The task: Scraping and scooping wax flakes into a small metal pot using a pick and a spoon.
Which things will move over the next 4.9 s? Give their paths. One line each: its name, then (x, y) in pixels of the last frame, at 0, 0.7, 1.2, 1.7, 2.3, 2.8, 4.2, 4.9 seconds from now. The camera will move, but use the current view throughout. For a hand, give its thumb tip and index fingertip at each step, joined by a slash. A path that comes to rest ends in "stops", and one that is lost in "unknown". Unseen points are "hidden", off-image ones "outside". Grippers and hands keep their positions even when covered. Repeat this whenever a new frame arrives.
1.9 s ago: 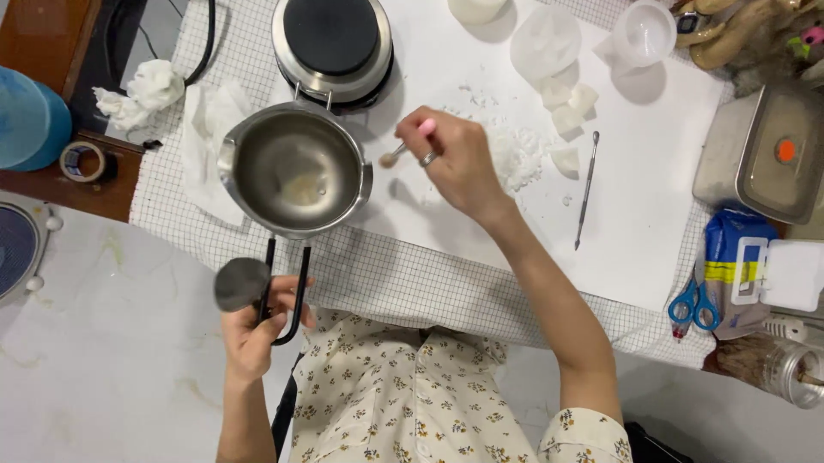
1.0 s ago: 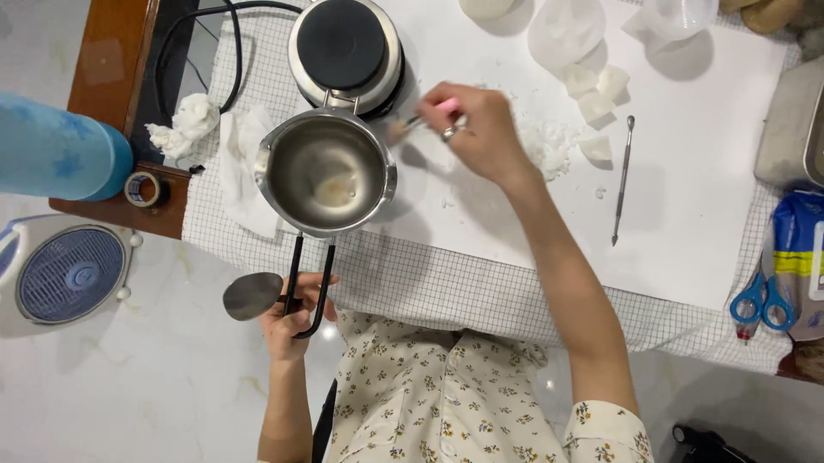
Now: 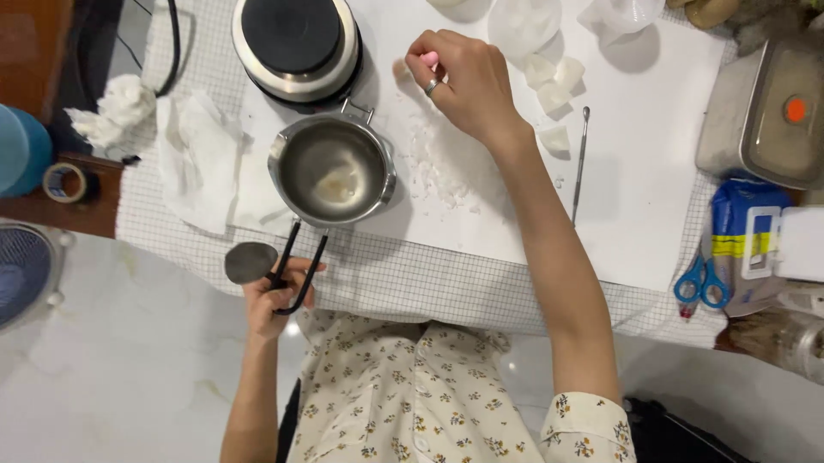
metal spoon: (268, 275) (227, 255) (394, 225) (402, 186) (404, 230) stops
pink-handled brush: (418, 64) (480, 187) (483, 228) (501, 184) (606, 188) (569, 171) (624, 75) (579, 131)
left hand: (291, 299)/(310, 270) (211, 279)/(220, 265) (378, 268)/(391, 236) (397, 245)/(397, 204) (404, 267)/(410, 268) (400, 270)/(403, 267) (401, 262)/(405, 260) (401, 266)/(408, 263)
right hand: (412, 56)/(418, 71) (477, 166)/(481, 187) (472, 216)/(479, 223) (501, 178)/(495, 180) (631, 166)/(615, 184) (579, 158)/(569, 172) (609, 82)/(606, 95) (586, 108)/(573, 133)

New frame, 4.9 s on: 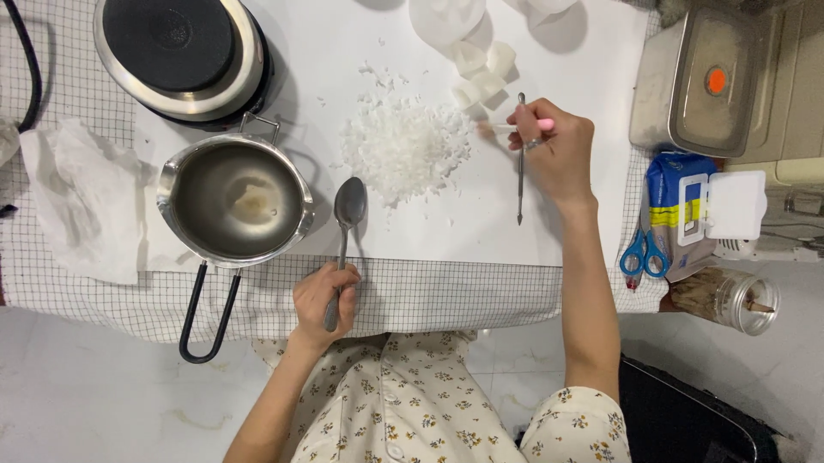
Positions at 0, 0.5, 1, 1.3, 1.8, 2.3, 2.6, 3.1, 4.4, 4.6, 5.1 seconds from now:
pink-handled brush: (516, 127) (586, 138) (559, 154) (558, 155) (550, 118) (532, 81) (566, 96) (554, 102) (548, 122) (537, 128) (490, 124)
thin metal pick: (520, 159) (520, 159) (520, 159) (539, 163) stops
white wax chunk: (465, 95) (465, 95) (465, 95) (465, 95) (465, 95) (488, 90) stops
left hand: (351, 288)/(359, 281) (349, 287)/(358, 282) (349, 286)/(358, 284) (349, 286)/(358, 283) (351, 285)/(360, 283) (352, 286)/(364, 285) (352, 287)/(361, 283) (352, 287)/(362, 283) (354, 289)/(362, 284) (357, 289)/(363, 287) (350, 261)/(362, 267)
right hand: (521, 103)/(511, 129) (590, 98)/(577, 130) (517, 159)/(548, 160) (535, 163)/(543, 167) (524, 100)/(528, 102) (502, 87)/(515, 86) (547, 79)/(537, 90) (517, 102)/(534, 85) (532, 99)/(535, 126) (529, 102)/(536, 117) (498, 107)/(497, 125)

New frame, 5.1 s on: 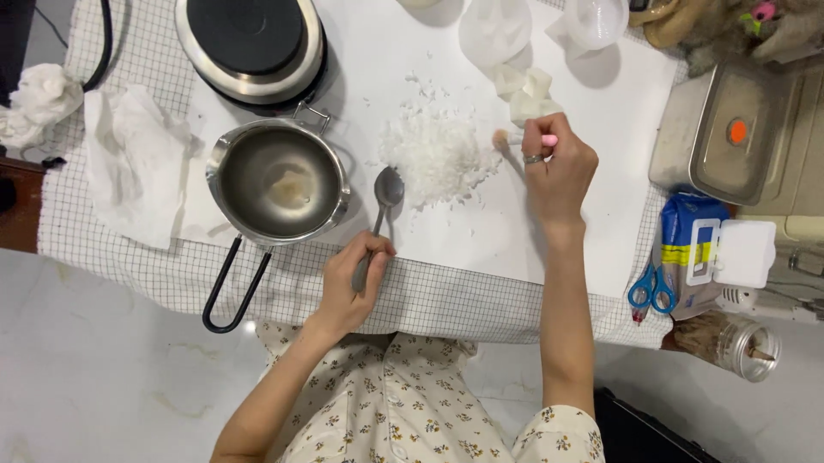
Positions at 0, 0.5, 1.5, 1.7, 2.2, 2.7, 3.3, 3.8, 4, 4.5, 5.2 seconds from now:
metal spoon: (377, 226) (396, 204) (387, 205) (356, 214) (248, 257) (263, 250) (224, 259) (263, 256) (284, 263) (376, 255) (406, 220)
pink-handled brush: (527, 139) (480, 161) (476, 158) (447, 156) (306, 181) (308, 191) (402, 216) (376, 230) (416, 189) (532, 186) (472, 185)
white wax flakes: (436, 156) (436, 156) (429, 153) (404, 155) (275, 196) (432, 147) stops
left hand: (380, 249)/(389, 258) (397, 217)/(404, 236) (383, 226)/(390, 244) (350, 242)/(361, 258) (264, 285)/(273, 288) (269, 285)/(280, 279) (234, 303)/(251, 300) (266, 315)/(280, 301) (288, 313)/(302, 311) (384, 282)/(386, 283) (408, 229)/(415, 243)
right hand: (537, 124)/(533, 141) (469, 150)/(475, 163) (481, 144)/(484, 163) (443, 144)/(452, 160) (295, 174)/(304, 183) (306, 195)/(306, 195) (414, 202)/(411, 218) (372, 226)/(371, 232) (418, 183)/(419, 191) (538, 173)/(537, 188) (474, 170)/(470, 186)

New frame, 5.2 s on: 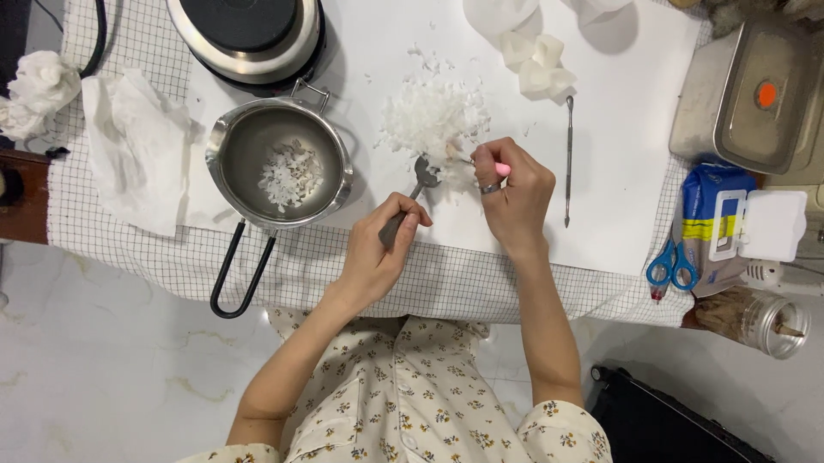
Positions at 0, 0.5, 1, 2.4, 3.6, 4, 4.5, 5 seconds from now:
metal spoon: (411, 199) (401, 194) (280, 239) (278, 245) (231, 250) (339, 263) (376, 230) (361, 241)
pink-handled brush: (479, 161) (485, 153) (359, 176) (327, 172) (414, 161) (412, 157) (483, 178) (469, 212)
white wax flakes: (433, 120) (435, 142) (329, 159) (435, 121) stops
left hand: (412, 209)/(420, 224) (392, 218)/(403, 234) (268, 274)/(295, 279) (263, 293)/(284, 297) (241, 298)/(261, 293) (360, 348)/(351, 311) (387, 274)/(388, 259) (369, 290)/(375, 273)
right hand: (481, 146)/(477, 162) (493, 139)/(488, 158) (353, 161)/(362, 186) (325, 165)/(330, 172) (431, 143)/(418, 160) (413, 145)/(415, 155) (490, 180)/(485, 178) (475, 200)/(474, 212)

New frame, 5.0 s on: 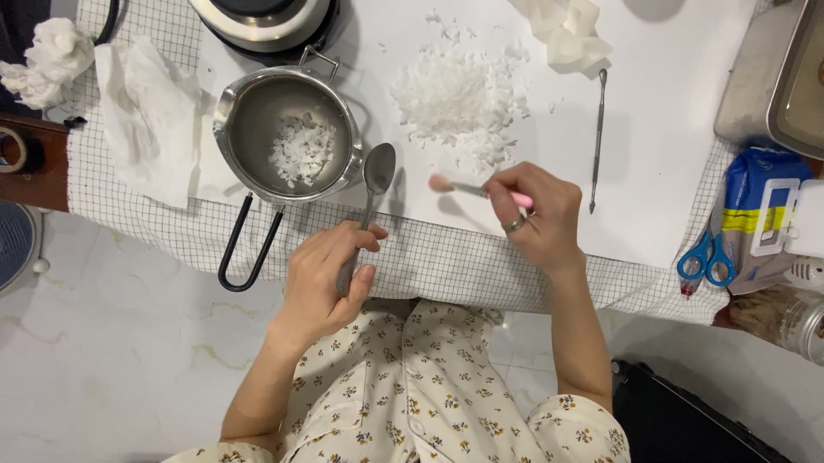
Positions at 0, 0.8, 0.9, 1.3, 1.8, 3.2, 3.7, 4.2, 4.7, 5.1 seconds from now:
metal spoon: (366, 219) (420, 205) (417, 198) (386, 240) (381, 235) (415, 162) (415, 157) (424, 161) (376, 175) (253, 204)
pink-handled brush: (482, 193) (510, 161) (547, 176) (503, 169) (402, 152) (480, 123) (506, 83) (505, 124) (464, 126) (312, 141)
white wax flakes: (457, 100) (457, 100) (457, 100) (457, 100) (457, 100) (457, 100) (457, 100) (457, 121) (420, 119) (298, 135)
left hand: (371, 269)/(380, 252) (425, 241)/(433, 232) (418, 248)/(428, 233) (392, 279)/(399, 268) (392, 271)/(395, 263) (419, 171)/(432, 183) (412, 174)/(429, 181) (410, 175)/(434, 187) (345, 201)/(384, 210) (224, 246)/(272, 245)
right hand: (488, 179)/(487, 193) (514, 146)/(510, 167) (565, 147)/(554, 184) (502, 152)/(507, 177) (397, 150)/(403, 144) (480, 110)/(482, 127) (505, 80)/(503, 80) (512, 120)/(506, 121) (460, 121)/(459, 127) (311, 145)/(309, 145)

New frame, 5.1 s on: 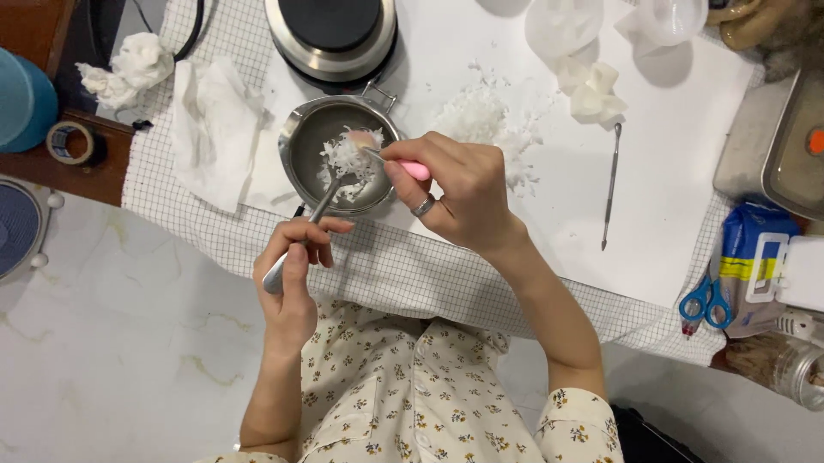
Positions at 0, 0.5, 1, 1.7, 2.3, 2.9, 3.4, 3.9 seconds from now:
metal spoon: (321, 208) (311, 212) (309, 211) (332, 215) (411, 225) (429, 215) (431, 222) (455, 220)
pink-handled brush: (389, 157) (347, 168) (371, 171) (400, 177) (500, 148) (530, 181) (540, 155) (570, 157)
white wax flakes: (348, 153) (480, 127) stops
left hand: (295, 243)/(329, 247) (322, 242)/(337, 237) (317, 243)/(334, 242) (329, 255)/(348, 257) (424, 265)/(424, 256) (435, 245)/(436, 242) (437, 248)/(438, 249) (453, 231)/(462, 243)
right hand: (388, 160)/(385, 160) (357, 171)/(351, 169) (372, 179)/(367, 174) (409, 189)/(403, 182) (506, 140)/(502, 148) (535, 173)/(533, 175) (544, 149)/(544, 155) (575, 155)/(574, 158)

